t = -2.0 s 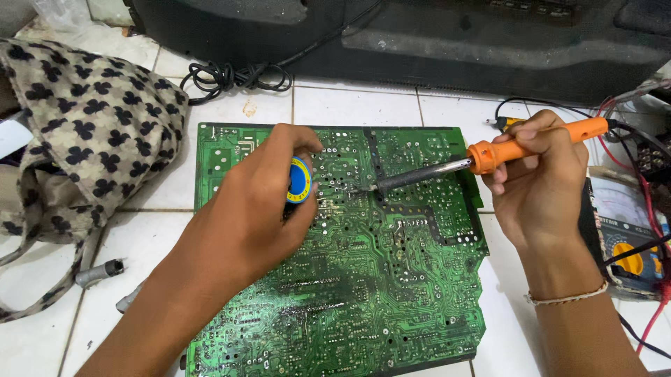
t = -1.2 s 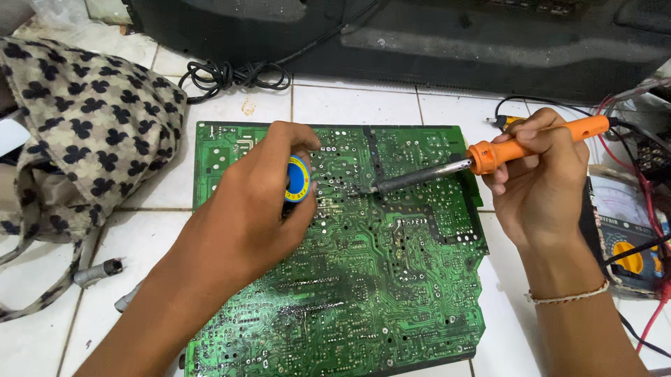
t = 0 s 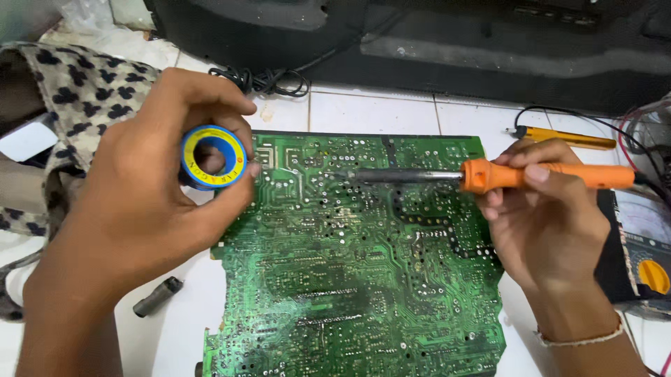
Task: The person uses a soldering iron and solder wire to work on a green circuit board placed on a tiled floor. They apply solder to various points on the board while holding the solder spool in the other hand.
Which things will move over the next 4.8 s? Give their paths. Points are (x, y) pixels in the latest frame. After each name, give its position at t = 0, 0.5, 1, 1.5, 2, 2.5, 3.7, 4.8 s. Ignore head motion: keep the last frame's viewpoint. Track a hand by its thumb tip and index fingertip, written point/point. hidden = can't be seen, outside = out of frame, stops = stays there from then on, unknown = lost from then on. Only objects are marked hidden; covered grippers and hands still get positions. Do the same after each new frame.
orange-handled soldering iron: (477, 176) (455, 191) (461, 198) (452, 195) (451, 194) (464, 200) (460, 216) (450, 192)
blue and yellow solder spool: (213, 157) (200, 165) (239, 197) (248, 206) (252, 207) (192, 145) (224, 143) (228, 145)
left hand: (248, 174)/(240, 112) (228, 194)/(232, 119) (244, 229)/(272, 160) (250, 233)/(283, 167) (255, 231)/(282, 166) (231, 140)/(203, 94) (246, 140)/(240, 133) (244, 141)/(242, 134)
right hand: (533, 172)/(519, 172) (499, 196)/(496, 185) (502, 177)/(506, 179) (493, 172)/(496, 179) (486, 171)/(493, 175) (509, 183)/(518, 190) (505, 197)/(519, 201) (486, 170)/(491, 177)

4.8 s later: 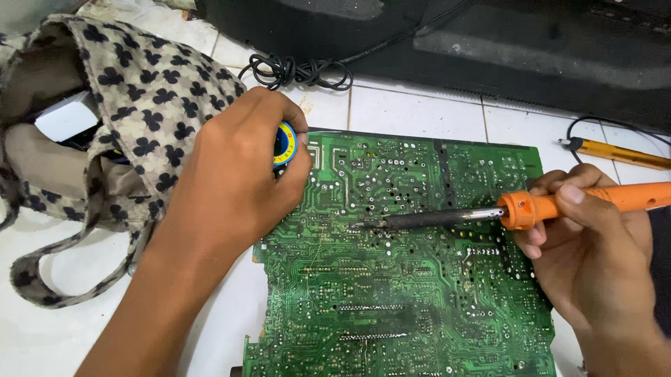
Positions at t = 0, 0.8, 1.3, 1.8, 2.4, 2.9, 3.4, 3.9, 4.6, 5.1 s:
orange-handled soldering iron: (514, 210) (510, 208) (509, 208) (510, 209) (532, 222) (547, 299) (535, 317) (526, 335) (528, 348) (528, 344)
left hand: (298, 141)/(298, 133) (297, 142)/(297, 132) (297, 143)/(299, 133) (298, 144)/(298, 133) (300, 142)/(300, 133) (287, 149)/(286, 136) stops
right hand: (562, 191)/(566, 200) (557, 192)/(560, 190) (561, 195)/(556, 168) (567, 185)/(569, 187) (602, 205)/(609, 200) (607, 292)/(610, 310) (593, 310)/(547, 325) (574, 336)/(601, 357) (580, 354)/(554, 370) (578, 345)/(530, 351)

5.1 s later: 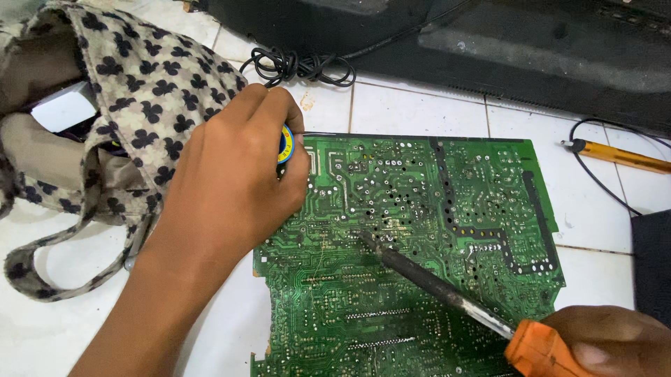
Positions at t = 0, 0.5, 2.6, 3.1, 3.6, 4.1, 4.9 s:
orange-handled soldering iron: (526, 345) hidden (546, 308) (533, 231) (534, 233) (530, 233) (527, 230)

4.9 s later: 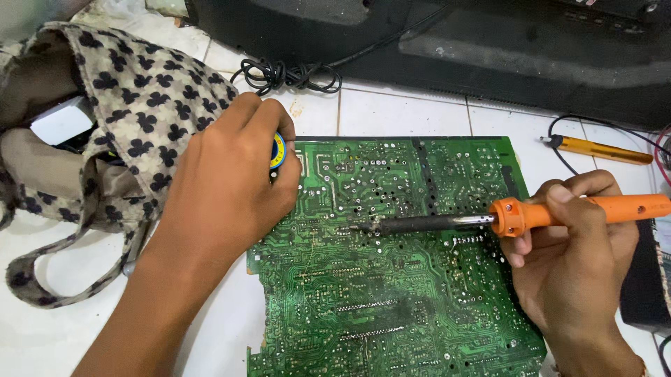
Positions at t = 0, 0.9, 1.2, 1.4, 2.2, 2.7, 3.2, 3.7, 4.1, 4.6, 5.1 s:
orange-handled soldering iron: (504, 218) (509, 217) (518, 215) (560, 192) (562, 179) (548, 213) (496, 250) (500, 246) (503, 241) (504, 242) (500, 249)
blue and yellow solder spool: (277, 151) (276, 152) (276, 152) (276, 151) (277, 153) (278, 155) (275, 150) (276, 152) (257, 140) (270, 245) (276, 254)
left hand: (283, 154)/(281, 141) (285, 154)/(280, 142) (285, 154)/(280, 142) (286, 155)/(280, 142) (288, 155)/(282, 143) (286, 155)/(282, 142) (283, 151)/(282, 141) (283, 153)/(283, 142) (273, 138)/(273, 131) (287, 268)/(281, 274) (283, 272)/(274, 281)
right hand: (555, 192)/(573, 205) (564, 194)/(583, 202) (574, 193)/(594, 208) (626, 185)/(632, 192) (623, 183)/(588, 198) (624, 215)/(609, 217) (552, 228)/(549, 235) (558, 223)/(553, 238) (563, 221)/(555, 235) (562, 221)/(562, 238) (559, 227)/(561, 239)

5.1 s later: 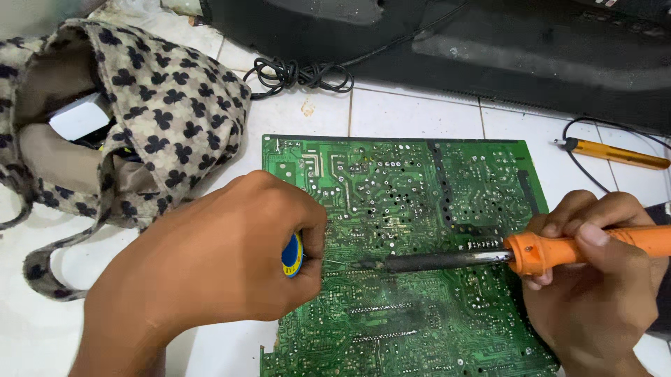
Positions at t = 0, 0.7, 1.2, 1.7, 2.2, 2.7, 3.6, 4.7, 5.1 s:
left hand: (299, 272)/(289, 281) (296, 273)/(288, 281) (297, 271)/(289, 280) (296, 272)/(291, 286) (297, 266)/(293, 274) (296, 268)/(291, 276) (297, 272)/(293, 285) (305, 265)/(302, 262) (311, 262)/(305, 260)
right hand: (584, 234)/(584, 246) (583, 233)/(584, 246) (580, 234)/(581, 246) (583, 239)/(582, 251) (586, 235)/(587, 247) (569, 222)/(574, 246) (574, 211)/(574, 234) (587, 231)/(589, 243) (577, 227)/(583, 237)

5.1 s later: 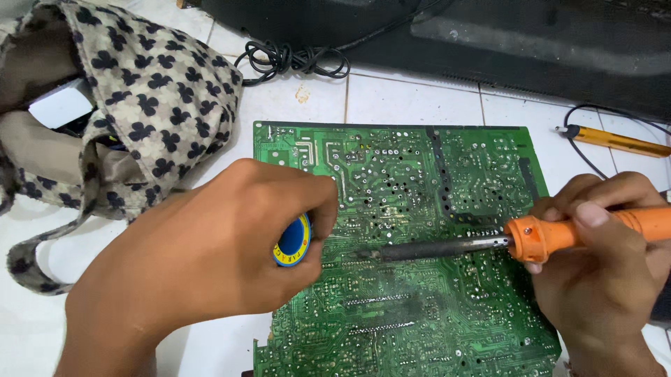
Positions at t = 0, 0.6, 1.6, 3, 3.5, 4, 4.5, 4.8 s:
blue and yellow solder spool: (292, 240) (283, 179) (299, 171) (302, 174) stops
left hand: (306, 253)/(299, 251) (300, 169)/(299, 157) (313, 157)/(312, 152) (314, 160)/(316, 155) stops
right hand: (582, 213)/(588, 224) (589, 207)/(580, 223) (577, 202)/(567, 222) (583, 206)/(576, 223) (581, 205)/(576, 224) (580, 206)/(574, 222) (579, 206)/(573, 221) (587, 208)/(579, 226)

